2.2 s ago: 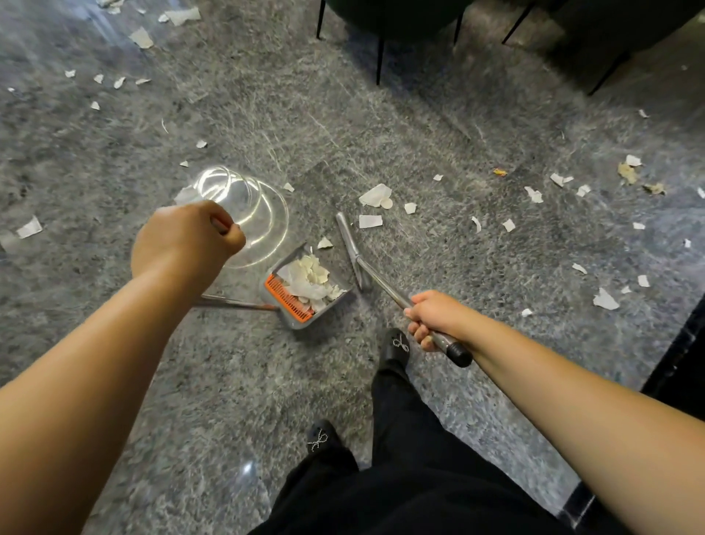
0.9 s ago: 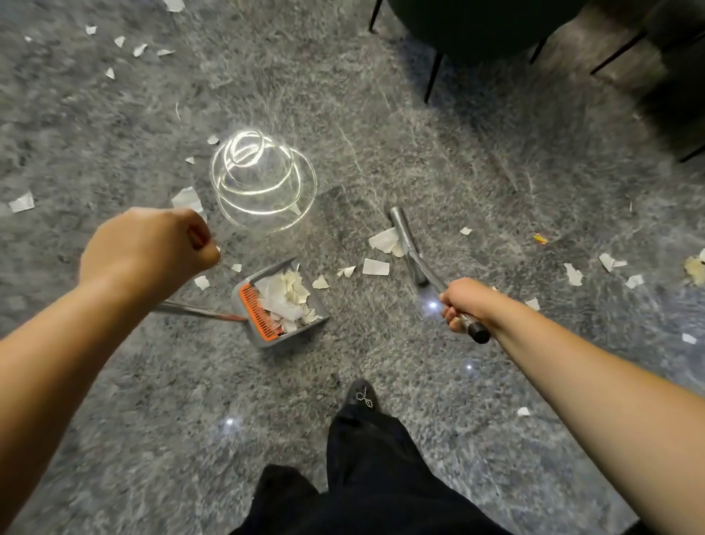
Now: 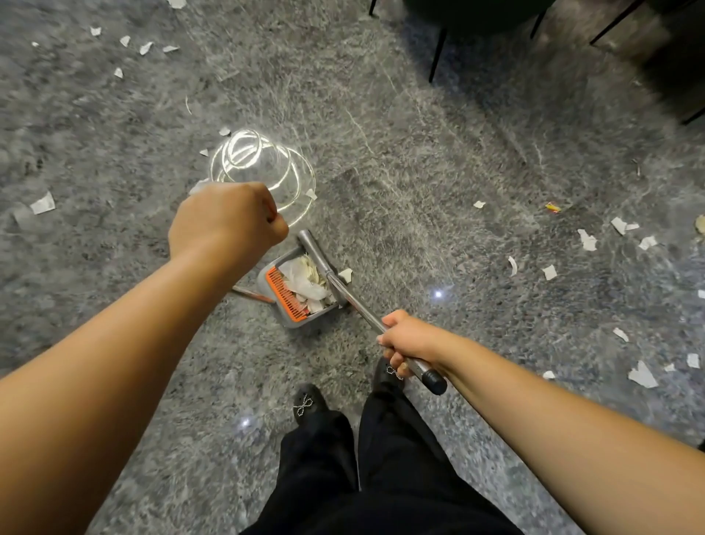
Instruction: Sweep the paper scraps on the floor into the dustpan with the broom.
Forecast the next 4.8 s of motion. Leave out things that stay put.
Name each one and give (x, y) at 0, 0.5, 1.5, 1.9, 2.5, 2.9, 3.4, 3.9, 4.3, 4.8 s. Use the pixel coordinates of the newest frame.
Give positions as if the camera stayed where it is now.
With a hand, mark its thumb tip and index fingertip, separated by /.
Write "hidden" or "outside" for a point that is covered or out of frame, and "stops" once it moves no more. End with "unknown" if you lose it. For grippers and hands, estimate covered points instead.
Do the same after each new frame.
broom with metal handle: (352, 300) (363, 319) (351, 320) (344, 331) (256, 308) (248, 244) (269, 167) (199, 176) (155, 158) (120, 149)
gray dustpan with orange comb: (300, 289) (296, 318) (291, 324) (272, 338) (128, 375) (76, 359) (79, 275) (54, 257) (45, 261) (14, 253)
pile of paper scraps: (305, 281) (304, 310) (297, 319) (278, 331) (133, 364) (81, 347) (85, 265) (61, 247) (48, 250) (18, 242)
large folded white paper scrap: (203, 194) (203, 194) (203, 194) (203, 194) (203, 194) (203, 194) (203, 194) (203, 194) (166, 187) (145, 181)
left hand: (277, 213)/(271, 211) (264, 249)/(257, 244) (267, 257)/(262, 255) (212, 278)/(206, 280) outside outside outside outside outside outside
right hand: (384, 338)/(378, 324) (395, 363)/(392, 339) (388, 340)/(378, 348) (382, 369)/(377, 350) (296, 339)/(293, 320) (284, 269)/(274, 261) (300, 189)/(289, 188) (233, 189)/(222, 186) (195, 172)/(182, 167) (167, 152)/(160, 156)

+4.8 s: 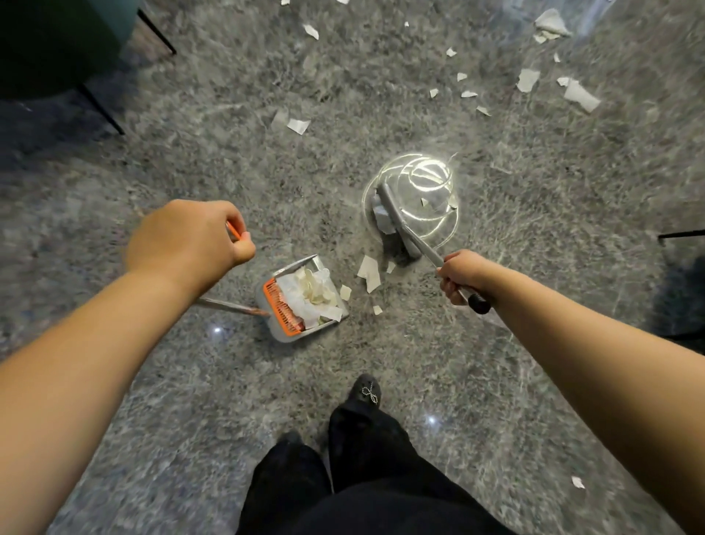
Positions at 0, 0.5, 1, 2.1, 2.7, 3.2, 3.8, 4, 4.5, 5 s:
broom with metal handle: (416, 239) (389, 302) (328, 349) (379, 324) (374, 312) (312, 354) (289, 315) (317, 303) (343, 285) (286, 307)
gray dustpan with orange comb: (301, 299) (282, 303) (251, 331) (275, 321) (280, 307) (252, 319) (198, 285) (198, 280) (227, 265) (216, 267)
pile of paper scraps: (311, 293) (290, 296) (262, 328) (287, 319) (294, 305) (258, 316) (207, 278) (208, 274) (241, 259) (215, 266)
large folded white paper scrap: (381, 214) (367, 239) (301, 294) (325, 281) (327, 281) hidden hidden hidden hidden hidden
left hand: (249, 239)/(239, 238) (255, 222)/(244, 223) (261, 250)/(252, 249) (265, 238)/(256, 234) (264, 235)/(257, 232) (248, 237)/(238, 236) (152, 209)/(146, 210) (158, 201)/(149, 202) (213, 188)/(202, 188) (195, 198)/(185, 198)
right hand: (443, 275)/(436, 274) (416, 348)/(413, 338) (339, 400)/(340, 388) (393, 373)/(391, 357) (401, 355)/(400, 342) (323, 403)/(324, 384) (306, 366)/(301, 358) (331, 354)/(336, 331) (363, 325)/(355, 317) (310, 353)/(311, 337)

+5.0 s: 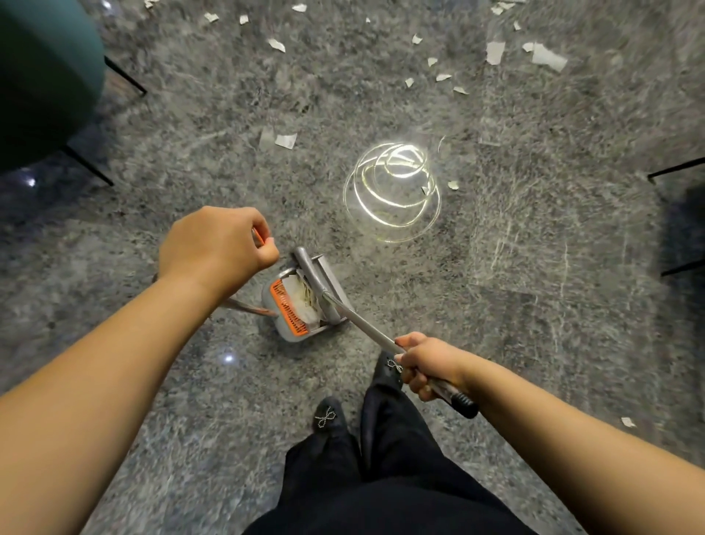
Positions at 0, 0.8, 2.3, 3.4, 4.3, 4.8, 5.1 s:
broom with metal handle: (359, 321) (355, 254) outside outside outside outside outside
gray dustpan with orange comb: (305, 299) (275, 235) outside outside outside outside outside
pile of paper scraps: (304, 298) (275, 228) outside outside outside outside outside
left hand: (272, 238)/(263, 239) (198, 181)/(188, 182) outside outside outside outside outside
right hand: (397, 360)/(389, 345) (392, 302)/(389, 283) outside outside outside outside outside

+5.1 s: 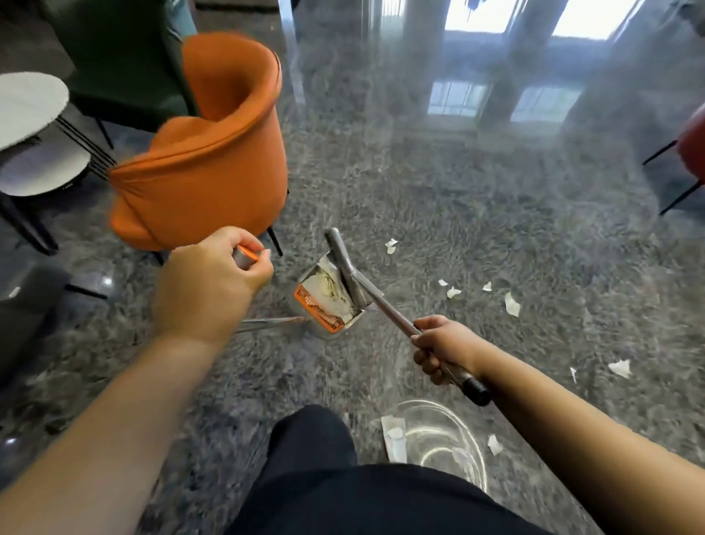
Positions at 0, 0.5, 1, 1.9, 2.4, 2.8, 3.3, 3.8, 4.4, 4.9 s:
broom with metal handle: (386, 306) (366, 157) (370, 73) outside outside outside outside outside outside outside
gray dustpan with orange comb: (329, 297) (325, 114) (342, 33) outside outside outside outside outside outside outside
pile of paper scraps: (329, 291) (325, 110) (342, 30) outside outside outside outside outside outside outside
left hand: (268, 251)/(259, 252) (292, 83)/(287, 82) (317, 8)/(313, 9) outside outside outside outside outside outside outside
right hand: (414, 342)/(411, 327) (380, 177)/(379, 171) (382, 88)/(381, 81) (338, 2)/outside outside outside outside outside outside outside

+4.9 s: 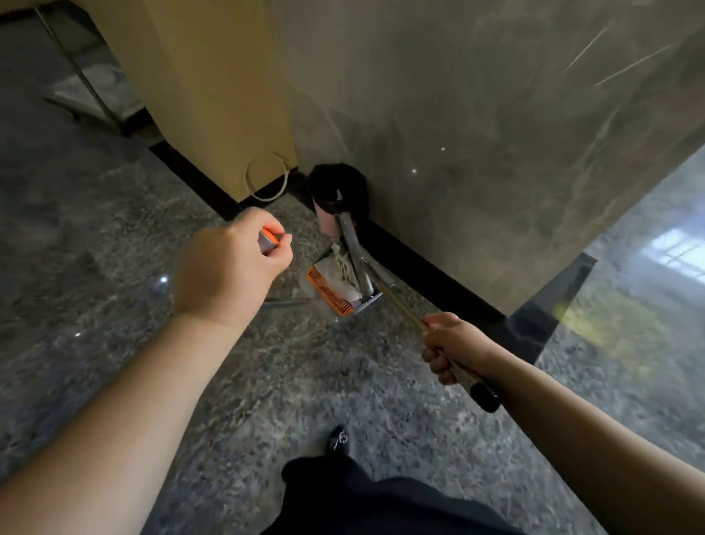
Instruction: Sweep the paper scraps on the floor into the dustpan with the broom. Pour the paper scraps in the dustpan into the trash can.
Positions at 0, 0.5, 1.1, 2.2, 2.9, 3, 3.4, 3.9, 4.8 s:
broom with metal handle: (397, 302) (371, 149) (386, 84) (428, 93) (432, 90) (430, 94) (431, 92) (434, 84) (436, 82)
gray dustpan with orange comb: (340, 282) (334, 105) (367, 42) (414, 46) (419, 47) (419, 47) (419, 42) (417, 44) (414, 46)
pile of paper scraps: (339, 275) (331, 127) (352, 73) (395, 76) (400, 81) (400, 81) (401, 76) (399, 79) (399, 84)
left hand: (287, 235)/(276, 235) (292, 57)/(283, 57) (343, 10)/(336, 3) (402, 21)/(389, 20) (413, 21)/(403, 16) (416, 24)/(406, 20) (414, 20)/(410, 12) (410, 24)/(406, 16) (403, 26)/(401, 21)
right hand: (425, 339)/(414, 323) (395, 173)/(393, 173) (409, 97)/(403, 98) (442, 105)/(438, 101) (446, 104)/(449, 96) (447, 105)/(441, 110) (447, 106)/(440, 105) (445, 103)/(446, 95) (445, 99)/(450, 92)

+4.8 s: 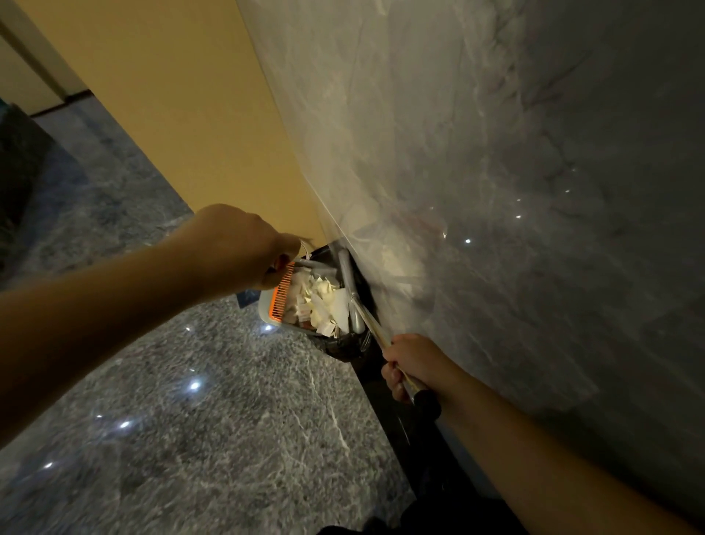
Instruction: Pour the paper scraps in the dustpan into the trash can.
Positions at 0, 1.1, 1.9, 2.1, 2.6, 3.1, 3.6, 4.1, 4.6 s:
broom with metal handle: (372, 324) (373, 328) (372, 328) (372, 328) (371, 329) (371, 329) (355, 333) (298, 367) (189, 455)
gray dustpan with orange comb: (300, 296) (297, 301) (293, 301) (293, 302) (287, 301) (282, 304) (260, 319) (163, 381) (25, 462)
pile of paper scraps: (321, 303) (313, 305) (308, 307) (310, 311) (314, 315) (333, 319) stops
left hand: (278, 266)/(282, 252) (285, 256)/(282, 241) (278, 241)/(270, 230) (284, 248)/(280, 236) (282, 247)/(274, 236) (279, 248)/(273, 235) (223, 253)/(209, 243) (111, 307)/(94, 291) outside
right hand: (383, 357)/(387, 356) (384, 361)/(385, 356) (383, 360)/(385, 353) (384, 360)/(386, 352) (384, 363)/(386, 355) (385, 362)/(386, 354) (364, 365)/(366, 357) (323, 409)/(321, 402) (204, 490)/(193, 493)

